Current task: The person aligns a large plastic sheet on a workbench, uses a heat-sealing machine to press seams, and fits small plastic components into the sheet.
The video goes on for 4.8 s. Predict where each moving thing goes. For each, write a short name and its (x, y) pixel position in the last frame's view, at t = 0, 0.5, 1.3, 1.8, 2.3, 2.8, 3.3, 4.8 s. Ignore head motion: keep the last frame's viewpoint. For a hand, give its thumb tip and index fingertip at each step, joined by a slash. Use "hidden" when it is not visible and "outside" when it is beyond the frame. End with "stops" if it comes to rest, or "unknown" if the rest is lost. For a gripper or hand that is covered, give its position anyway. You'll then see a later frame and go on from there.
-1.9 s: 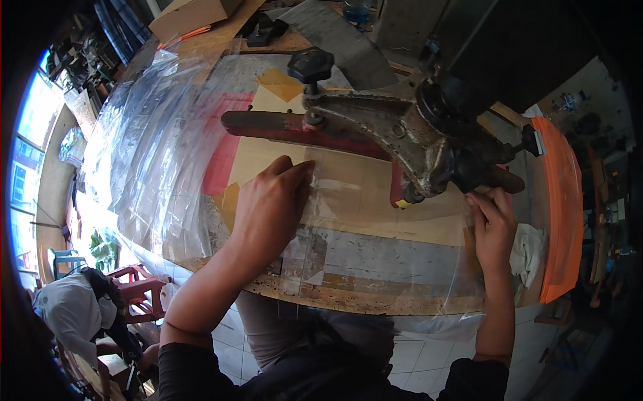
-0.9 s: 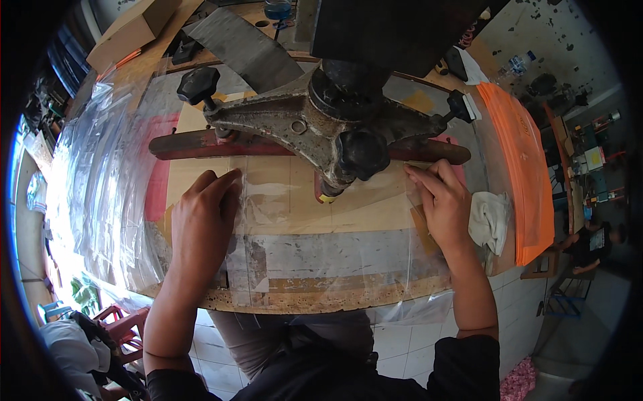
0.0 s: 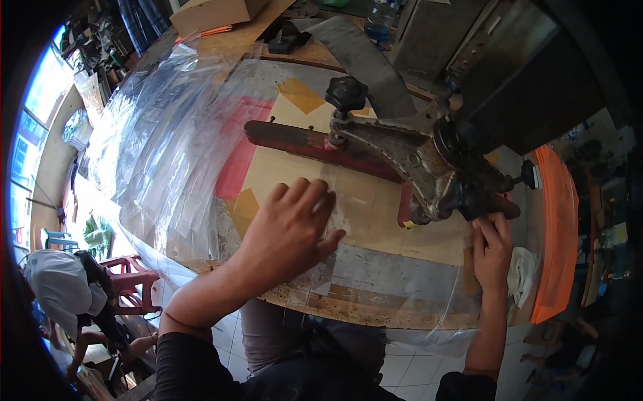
clear plastic sheet: (397, 269) (397, 271) (398, 283) (393, 280) stops
left hand: (335, 230)/(330, 197) (331, 237)/(336, 210) (308, 379)/(322, 360) unknown
right hand: (481, 229)/(474, 211) (480, 228)/(476, 212) (489, 248)/(486, 235) (515, 284)/(519, 273) (515, 281)/(517, 271) (519, 286)/(519, 277) stops

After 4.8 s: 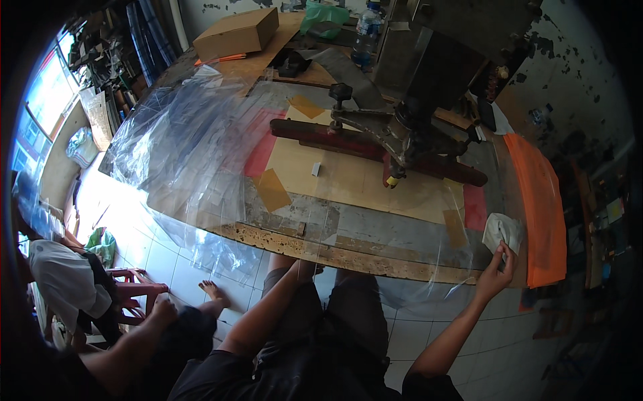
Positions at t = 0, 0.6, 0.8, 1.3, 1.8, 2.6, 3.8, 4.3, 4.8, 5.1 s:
clear plastic sheet: (387, 245) (387, 245) (387, 245) (387, 245) (384, 243) (384, 239) (386, 240) (385, 247) (375, 268) (372, 266)
left hand: (319, 250)/(323, 257) (320, 251)/(325, 257) (321, 251)/(326, 257) (290, 323)/(296, 327) (338, 198)/(337, 175) (333, 195)/(333, 172) (329, 196)/(327, 171) (326, 186)/(325, 159) (305, 200)/(304, 177) (300, 197)/(295, 174)
right hand: (501, 248)/(501, 244) (503, 249)/(502, 245) (503, 248)/(502, 245) (500, 250)/(500, 246) (444, 215)/(448, 188) (445, 215)/(447, 192) (462, 212)/(464, 211) (465, 221)/(467, 220) (461, 242)/(465, 247) (459, 241)/(464, 245)

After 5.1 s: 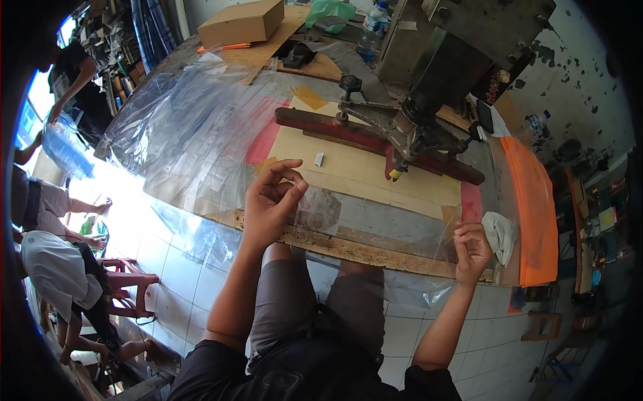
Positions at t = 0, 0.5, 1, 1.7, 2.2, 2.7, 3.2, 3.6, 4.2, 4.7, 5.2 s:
clear plastic sheet: (370, 259) (363, 258) (369, 264) (370, 262) (370, 260) (360, 240) (365, 260) (358, 274) (329, 288) (266, 304) (226, 304)
left hand: (303, 186)/(298, 163) (297, 182)/(290, 159) (300, 187)/(295, 165) (299, 190)/(302, 172) (306, 190)/(305, 168) (292, 186)/(283, 167) (371, 291)/(361, 259) (358, 290)/(358, 277) (330, 305)/(333, 329) (214, 357)/(246, 354) (115, 312)/(124, 261)
right hand: (455, 237)/(460, 241) (452, 235)/(458, 235) (450, 234)/(457, 231) (449, 233)/(454, 229) (453, 233)/(456, 221) (440, 246)/(446, 222) (414, 270)/(421, 255) (402, 278)/(408, 268) (392, 305)/(393, 288) (342, 326)/(313, 308) (348, 325)/(343, 303)

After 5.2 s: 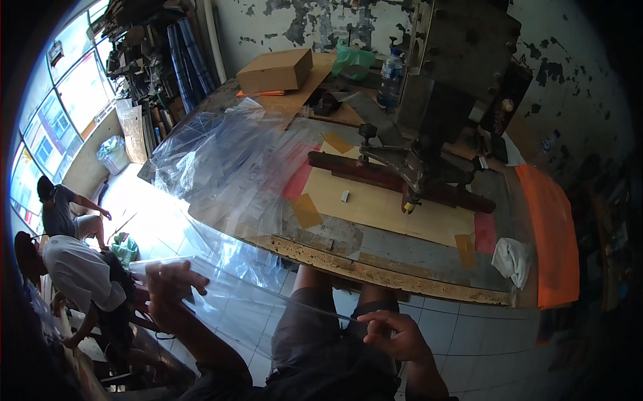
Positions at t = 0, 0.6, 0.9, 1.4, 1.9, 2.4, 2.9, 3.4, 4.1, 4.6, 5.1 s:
clear plastic sheet: (256, 313) (282, 313) (279, 312) (275, 317) (310, 323) (353, 325) (369, 321) (374, 317) (394, 304) (394, 286) (391, 290)
left hand: (155, 298)/(172, 260) (216, 303)/(221, 296) (201, 287)/(207, 282) (188, 278)/(181, 272) (240, 291)/(222, 277) (380, 309)/(384, 298) (396, 292)/(399, 278) (378, 289)/(374, 280) (363, 269)/(355, 260) (354, 221)/(353, 213) (353, 225)/(353, 217)
right hand: (364, 340)/(362, 319) (380, 334)/(381, 314) (373, 339)/(371, 319) (360, 351)/(354, 325) (398, 336)/(401, 321) (383, 336)/(405, 295) (403, 290)/(409, 274) (420, 280)/(423, 272) (471, 255)/(472, 253) (478, 242)/(474, 243) (477, 244)/(474, 246)

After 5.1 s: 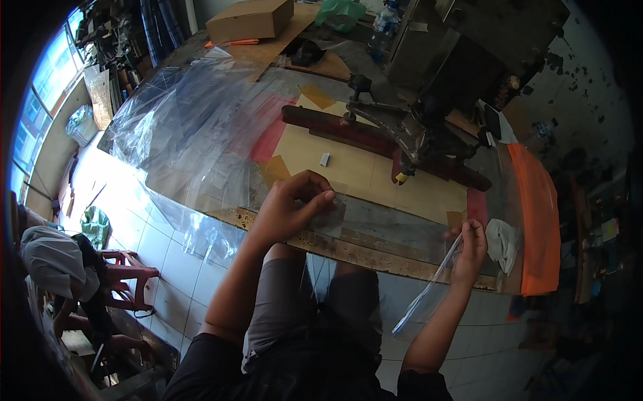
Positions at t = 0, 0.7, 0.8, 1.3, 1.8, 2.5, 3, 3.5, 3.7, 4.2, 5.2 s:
clear plastic sheet: (374, 271) (374, 267) (374, 268) (374, 268) (373, 269) (374, 269) (375, 262) (375, 260) (371, 259) (370, 263) (374, 256)
left hand: (330, 196)/(330, 186) (332, 197)/(328, 195) (333, 198)/(329, 195) (333, 201)/(329, 195) (333, 200)/(330, 194) (333, 198)/(329, 193) (317, 189)/(312, 185) (316, 187)/(312, 182) (316, 188)/(312, 183) (319, 187)/(314, 183) (318, 182)/(313, 179)
right hand: (466, 223)/(463, 223) (468, 223)/(462, 223) (468, 223)/(462, 223) (467, 223)/(462, 223) (467, 223)/(462, 222) (468, 224)/(463, 223) (461, 230)/(459, 217) (458, 242)/(456, 227) (452, 242)/(446, 225) (453, 247)/(458, 241) (464, 231)/(468, 233)

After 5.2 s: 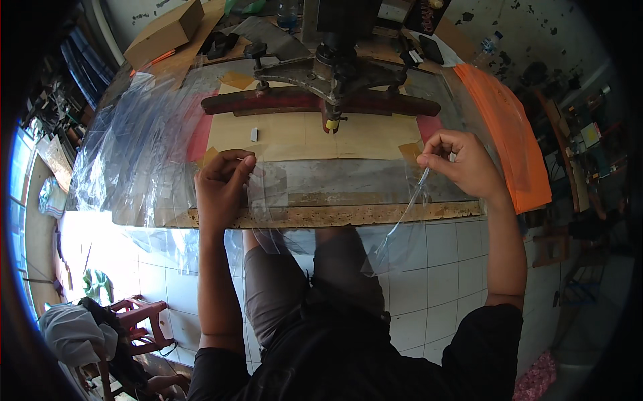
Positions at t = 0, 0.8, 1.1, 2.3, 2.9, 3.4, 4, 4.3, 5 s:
clear plastic sheet: (330, 213) (331, 208) (330, 213) (322, 219) (323, 216) (330, 234) (339, 215) (332, 192) (336, 177)
left hand: (252, 158)/(249, 157) (249, 158)/(247, 156) (254, 156)/(252, 154) (249, 160)/(247, 162) (238, 164)/(237, 167) (255, 233)/(243, 233) (257, 166)/(252, 171) (264, 131)/(258, 129) (263, 145)/(267, 133)
right hand: (420, 160)/(427, 161) (425, 148)/(429, 141) (419, 150)/(421, 142) (415, 159)/(414, 155) (419, 167)/(414, 165) (413, 223)/(423, 217) (421, 155)/(421, 153) (398, 130)/(399, 128) (401, 138)/(398, 128)

